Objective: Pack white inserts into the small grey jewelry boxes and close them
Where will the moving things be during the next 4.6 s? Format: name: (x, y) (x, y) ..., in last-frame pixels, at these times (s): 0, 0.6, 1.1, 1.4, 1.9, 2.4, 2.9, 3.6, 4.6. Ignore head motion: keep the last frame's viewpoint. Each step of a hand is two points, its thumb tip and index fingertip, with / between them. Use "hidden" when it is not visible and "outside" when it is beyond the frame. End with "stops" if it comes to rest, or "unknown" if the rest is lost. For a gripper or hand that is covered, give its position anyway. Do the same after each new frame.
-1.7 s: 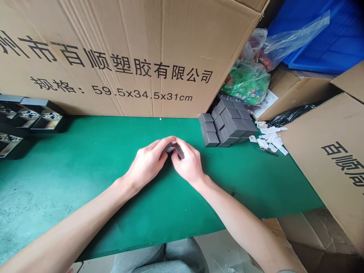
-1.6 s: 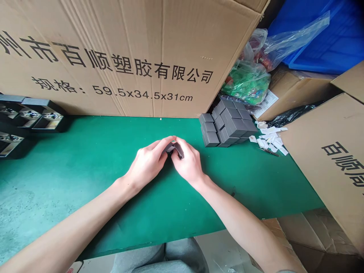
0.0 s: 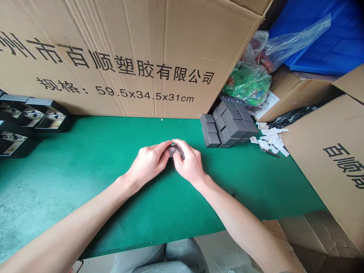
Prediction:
right hand: (178, 151)/(172, 142) (178, 151)/(172, 142) (178, 150)/(172, 140) (177, 151)/(171, 136) (178, 151)/(170, 133) (180, 151)/(171, 135) (179, 150)/(170, 136) (179, 152)/(169, 139) (179, 149)/(172, 137)

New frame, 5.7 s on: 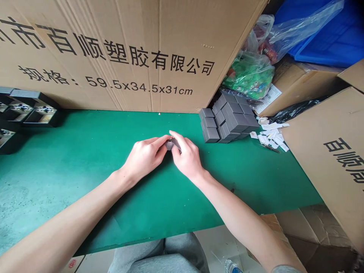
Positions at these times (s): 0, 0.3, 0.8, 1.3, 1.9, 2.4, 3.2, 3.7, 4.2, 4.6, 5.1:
small grey hinged jewelry box: (172, 144) (174, 140) (159, 131) (160, 130) (161, 132) (161, 131) (147, 124) (151, 127) (154, 126) (160, 127) (167, 135)
flat white lid liner: hidden hidden hidden hidden hidden (351, 143) (180, 134) (172, 139) (169, 137) (170, 132) (172, 132)
white ring cushion insert: hidden hidden hidden hidden hidden (334, 125) (165, 147) (165, 147) (165, 147) (165, 147) hidden
left hand: (165, 146)/(171, 139) (167, 136)/(170, 129) (152, 122)/(158, 128) (152, 123)/(160, 126) (154, 124)/(162, 128) (152, 123)/(160, 128) (139, 119)/(147, 121) (144, 122)/(150, 124) (147, 122)/(153, 126) (155, 126)/(163, 127) (162, 136)/(166, 128)
right hand: (176, 144)/(169, 132) (182, 140)/(173, 128) (193, 152)/(186, 140) (256, 141)/(265, 135) (251, 132)/(250, 132) (254, 135)/(247, 134) (184, 129)/(178, 134) (173, 143)/(174, 136) (174, 142)/(171, 131) (181, 138)/(176, 134) (179, 139)/(173, 135)

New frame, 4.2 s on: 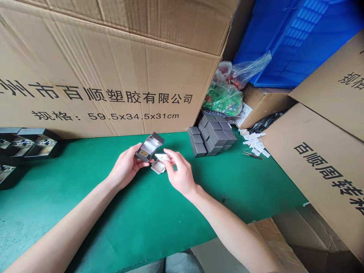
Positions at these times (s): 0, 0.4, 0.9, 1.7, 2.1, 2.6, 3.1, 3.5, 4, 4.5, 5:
small grey hinged jewelry box: (148, 148) (154, 149) (161, 156) (162, 160) (164, 167) (167, 169) (164, 168) (161, 166) (139, 144) stops
flat white lid liner: (162, 157) (163, 153) (164, 152) (166, 153) (168, 159) (168, 160) (169, 161) (167, 157) (141, 138) stops
left hand: (143, 145)/(148, 148) (149, 148)/(157, 149) (156, 157)/(160, 149) (158, 160)/(163, 154) (158, 165)/(167, 162) (162, 174)/(171, 166) (159, 169)/(170, 163) (156, 163)/(166, 162) (132, 141)/(144, 140) (136, 141)/(145, 141) (136, 141)/(145, 142)
right hand: (167, 161)/(164, 152) (172, 157)/(168, 154) (171, 158)/(165, 155) (174, 155)/(170, 153) (171, 157)/(170, 151) (172, 159)/(172, 162) (169, 159)/(167, 154) (171, 159)/(169, 141) (161, 166)/(162, 165) (163, 164)/(163, 168) (160, 169)/(162, 167)

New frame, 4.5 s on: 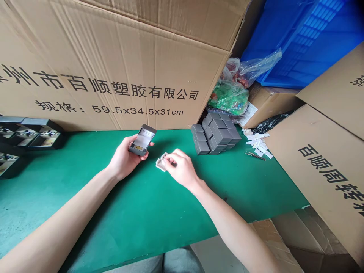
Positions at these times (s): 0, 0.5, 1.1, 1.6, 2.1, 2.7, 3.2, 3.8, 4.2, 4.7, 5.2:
small grey hinged jewelry box: (142, 140) (142, 141) (142, 141) (142, 141) (149, 146) (148, 146) (147, 144) (147, 145) (152, 145) (152, 145) (150, 148)
flat white lid liner: (146, 134) (145, 134) (146, 135) (145, 135) (154, 140) (153, 139) (152, 138) (151, 137) (152, 138) (153, 138) (153, 141)
white ring cushion insert: (163, 162) (161, 165) (160, 165) (163, 158) (161, 157) (160, 157) (163, 156) (165, 153) stops
left hand: (139, 135)/(149, 136) (139, 136)/(148, 137) (139, 136)/(149, 137) (140, 136)/(148, 138) (146, 140)/(154, 145) (145, 140)/(154, 144) (144, 139)/(154, 142) (144, 139)/(154, 140) (152, 142)/(157, 140) (153, 144)/(158, 142) (152, 144)/(156, 146)
right hand: (165, 160)/(165, 164) (162, 165)/(164, 163) (163, 169)/(165, 166) (168, 162)/(166, 161) (165, 159)/(165, 157) (161, 160)/(163, 159) (164, 157)/(165, 158) (163, 158)/(166, 155) (165, 156)/(174, 148) (173, 157)/(169, 148) (163, 159)/(166, 148)

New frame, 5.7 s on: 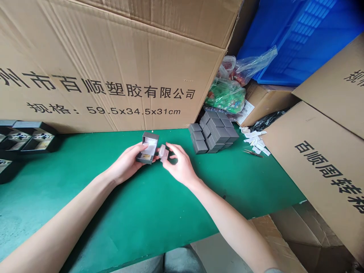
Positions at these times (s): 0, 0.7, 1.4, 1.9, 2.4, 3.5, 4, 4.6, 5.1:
small grey hinged jewelry box: (147, 149) (144, 145) (147, 145) (149, 146) (158, 150) (160, 154) (161, 156) stops
white ring cushion insert: (164, 153) (166, 154) (164, 159) (165, 155) (162, 156) (162, 160) (163, 164) stops
left hand: (150, 144)/(155, 146) (145, 141)/(152, 142) (141, 142)/(153, 139) (141, 144)/(153, 137) (152, 147)/(157, 141) (160, 162)/(160, 140) (160, 165)/(164, 147) (160, 165)/(164, 145) (162, 162)/(165, 147)
right hand: (164, 160)/(163, 143) (165, 161)/(163, 145) (160, 163)/(160, 154) (165, 160)/(161, 149) (161, 161)/(159, 152) (164, 154)/(167, 149) stops

